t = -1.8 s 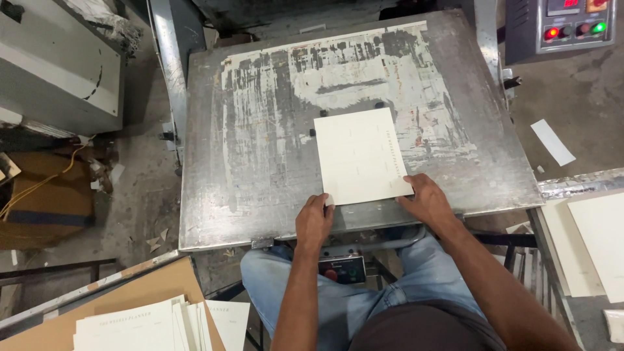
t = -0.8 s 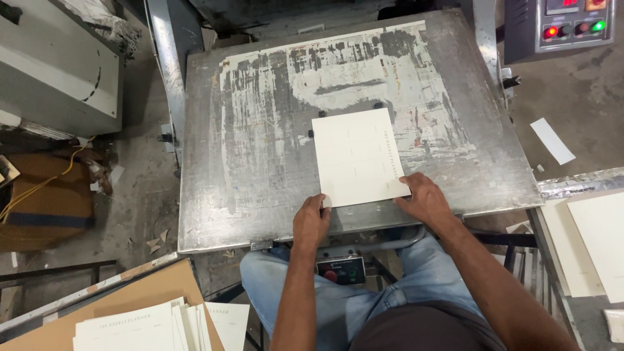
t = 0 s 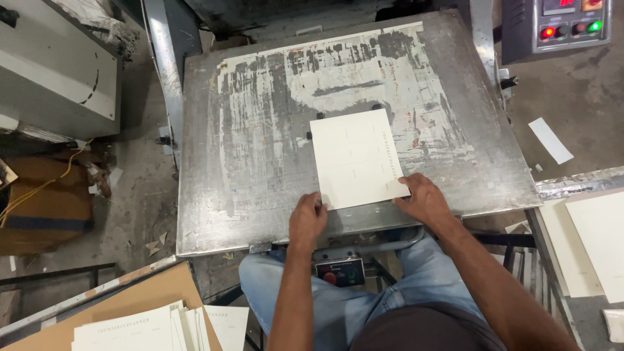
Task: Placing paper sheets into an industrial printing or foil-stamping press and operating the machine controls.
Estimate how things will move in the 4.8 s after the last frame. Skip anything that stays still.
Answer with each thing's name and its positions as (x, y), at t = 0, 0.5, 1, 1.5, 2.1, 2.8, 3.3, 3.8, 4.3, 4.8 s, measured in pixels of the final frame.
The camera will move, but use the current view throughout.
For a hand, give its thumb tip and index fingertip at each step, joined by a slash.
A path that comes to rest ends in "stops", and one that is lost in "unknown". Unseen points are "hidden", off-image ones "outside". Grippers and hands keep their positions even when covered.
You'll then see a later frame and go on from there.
white printed planner sheet: (358, 159) (358, 162) (356, 163) (354, 162) (353, 148) (354, 151) (358, 155) (358, 154) (357, 154) (350, 111)
left hand: (324, 206)/(318, 193) (317, 156)/(316, 138) (317, 156)/(316, 140) (322, 233)/(323, 232) (351, 275)/(346, 266) (360, 276)/(352, 265) (361, 280)/(354, 268) (362, 284)/(355, 273) (360, 281)/(354, 270) (351, 272)/(346, 268)
right hand: (397, 200)/(402, 180) (396, 203)/(401, 181) (396, 208)/(400, 184) (397, 207)/(400, 185) (393, 195)/(396, 172) (374, 182)/(382, 155) (378, 163)/(394, 143) (381, 150)/(398, 138) (378, 154)/(393, 141) (366, 108)/(388, 82)

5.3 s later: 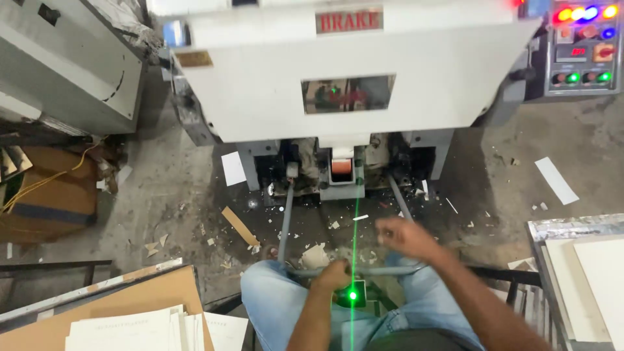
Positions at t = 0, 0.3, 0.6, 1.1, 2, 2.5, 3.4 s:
white printed planner sheet: hidden hidden hidden hidden (370, 178) (375, 176) outside
left hand: (352, 276)/(351, 273) (354, 269)/(350, 264) (353, 270)/(352, 264) (353, 243)/(352, 233) (342, 242)/(334, 215) (344, 236)/(331, 212) outside
right hand: (381, 238)/(378, 223) (402, 282)/(396, 267) (395, 282)/(389, 265) (390, 255)/(384, 241) (419, 192)/(416, 202) (415, 196)/(411, 194) (359, 258)/(352, 249)

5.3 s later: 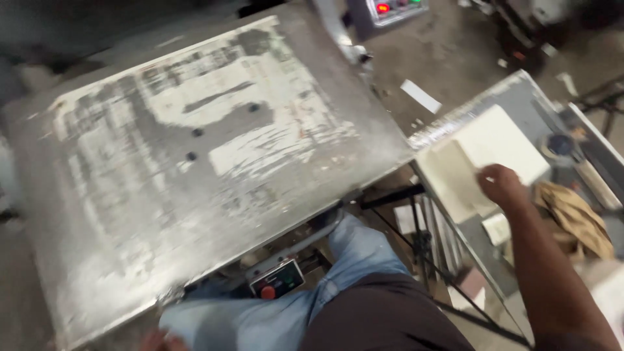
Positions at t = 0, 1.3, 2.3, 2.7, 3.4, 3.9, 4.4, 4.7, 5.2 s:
white printed planner sheet: (499, 151) (258, 174) (257, 165) (255, 165) (254, 166) (254, 166) (251, 157) (248, 155) (246, 153)
left hand: (182, 333)/(178, 319) (255, 224)/(258, 218) (252, 223)/(232, 211) (249, 225)/(234, 210) (246, 227)/(232, 212) (244, 228)/(224, 214) (277, 269)/(280, 260) (297, 277)/(291, 266) (302, 272)/(292, 267)
right hand: (479, 176)/(484, 171) (314, 204)/(314, 173) (310, 195)/(303, 167) (308, 195)/(300, 163) (299, 178)/(297, 161) (296, 173)/(296, 165) (294, 164)/(292, 140) (290, 162)/(285, 138) (281, 163)/(280, 132)

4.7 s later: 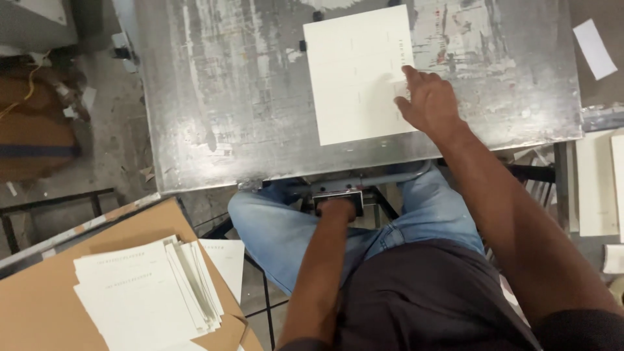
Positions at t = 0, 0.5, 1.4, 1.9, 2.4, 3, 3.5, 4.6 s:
white printed planner sheet: (361, 75) (348, 70) hidden hidden hidden (397, 119) (387, 110) (239, 219)
left hand: (351, 216)/(348, 203) (356, 212)/(347, 203) (374, 216)/(372, 207) unknown
right hand: (401, 99)/(409, 67) (392, 97)/(408, 59) (383, 163)/(374, 149) unknown

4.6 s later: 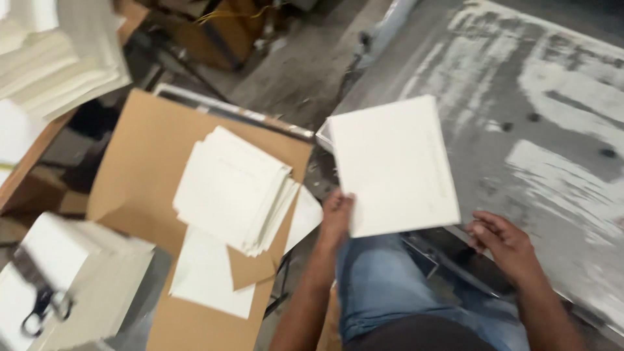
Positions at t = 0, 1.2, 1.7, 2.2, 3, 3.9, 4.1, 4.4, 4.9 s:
white printed planner sheet: (394, 166) hidden hidden hidden (274, 167) stops
white printed planner sheet: hidden outside outside outside (527, 206) (550, 204) (543, 206) (545, 200) (553, 199)
right hand: (478, 227)/(474, 216) outside outside outside (498, 267)/(503, 258) (570, 249)/(565, 237) (566, 246)/(564, 235) (565, 237)/(580, 223) (600, 241)/(622, 220)

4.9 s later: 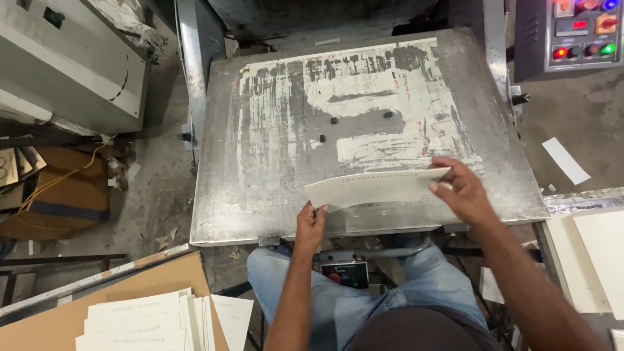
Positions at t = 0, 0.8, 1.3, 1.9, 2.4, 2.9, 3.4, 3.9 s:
white printed planner sheet: (376, 188) (388, 170) (379, 172) (369, 165) (367, 166) (366, 159) (363, 159) (363, 165)
left hand: (326, 207)/(327, 198) (313, 179)/(305, 161) (354, 213)/(346, 202) (342, 213)/(333, 191) (340, 214)/(331, 193) (341, 248)/(340, 245) (362, 281)/(357, 269) (359, 285)/(355, 275)
right hand: (431, 187)/(432, 164) (453, 183)/(448, 179) (423, 198)/(421, 198) (405, 209)/(407, 184) (404, 209)/(408, 185) (402, 205)/(404, 184) (399, 207)/(406, 178) (388, 204)/(405, 185)

